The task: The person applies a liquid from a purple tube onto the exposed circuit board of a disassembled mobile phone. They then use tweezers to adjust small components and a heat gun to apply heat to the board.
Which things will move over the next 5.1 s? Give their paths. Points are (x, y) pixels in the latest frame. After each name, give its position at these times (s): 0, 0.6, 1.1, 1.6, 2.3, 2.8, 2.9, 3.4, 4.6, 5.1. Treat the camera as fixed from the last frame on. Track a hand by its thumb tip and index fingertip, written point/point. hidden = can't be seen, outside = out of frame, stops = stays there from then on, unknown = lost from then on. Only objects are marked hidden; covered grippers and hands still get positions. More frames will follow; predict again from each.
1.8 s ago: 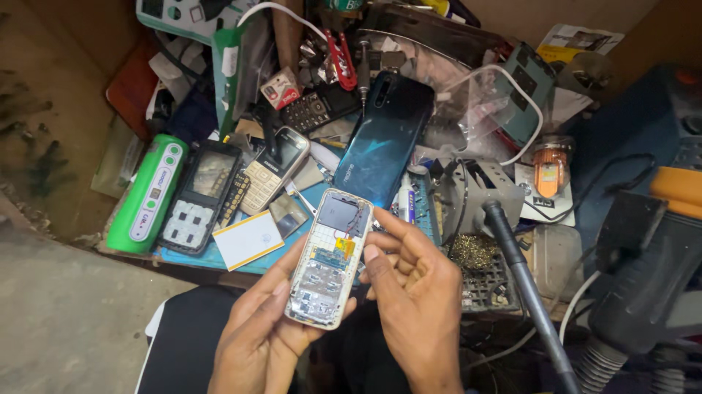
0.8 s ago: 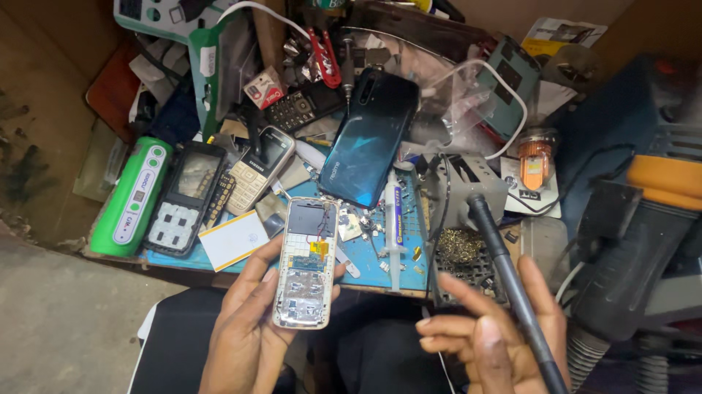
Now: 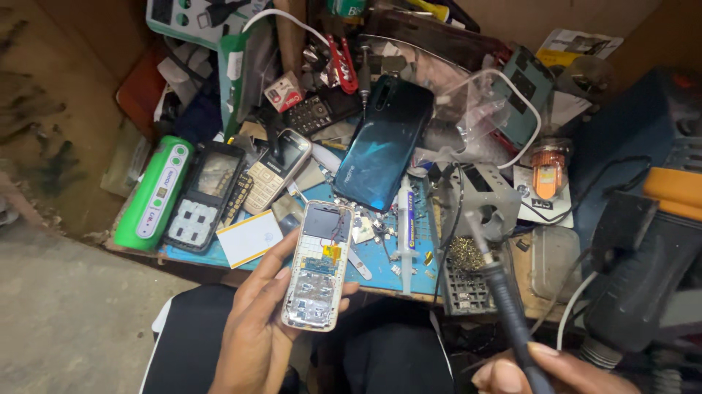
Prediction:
disassembled white mobile phone: (318, 266) (316, 277) (312, 289) (314, 279) (315, 274) (316, 281) (316, 281) (317, 275) stops
soldering iron with dark grey handle: (516, 334) (425, 299) (388, 310) (395, 308) (412, 321) (394, 323) (393, 322) (407, 323) stops
left hand: (284, 269)/(303, 224) (283, 267)/(313, 236) (276, 271)/(311, 253) (245, 261)/(316, 246) (238, 257)/(298, 236) (251, 261)/(310, 250) (250, 261)/(308, 250) (260, 262)/(311, 244) stops
right hand: (499, 350)/(494, 330) (406, 285)/(420, 256) (375, 311)/(376, 264) (380, 307)/(384, 260) (383, 299)/(402, 275) (369, 306)/(378, 281) (369, 311)/(377, 280) (381, 309)/(378, 290) (363, 304)/(368, 288) (360, 305)/(365, 287)

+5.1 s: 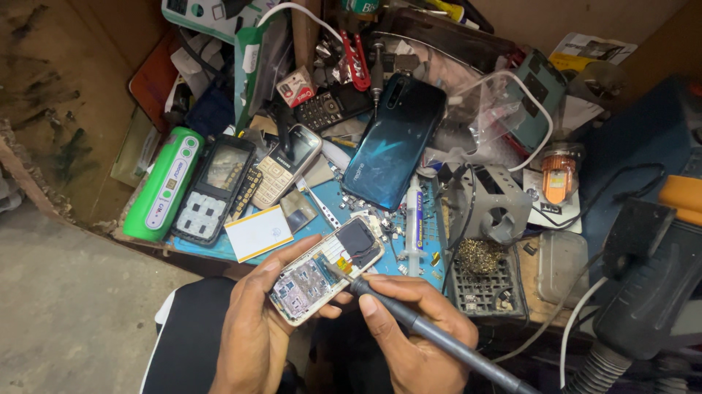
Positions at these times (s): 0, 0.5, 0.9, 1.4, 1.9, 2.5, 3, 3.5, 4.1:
right hand: (368, 302)/(373, 284) (367, 302)/(374, 285) (367, 303)/(382, 288) (367, 310)/(374, 297) (373, 306)/(381, 294) (371, 307)/(379, 295) (372, 307)/(381, 295) stops

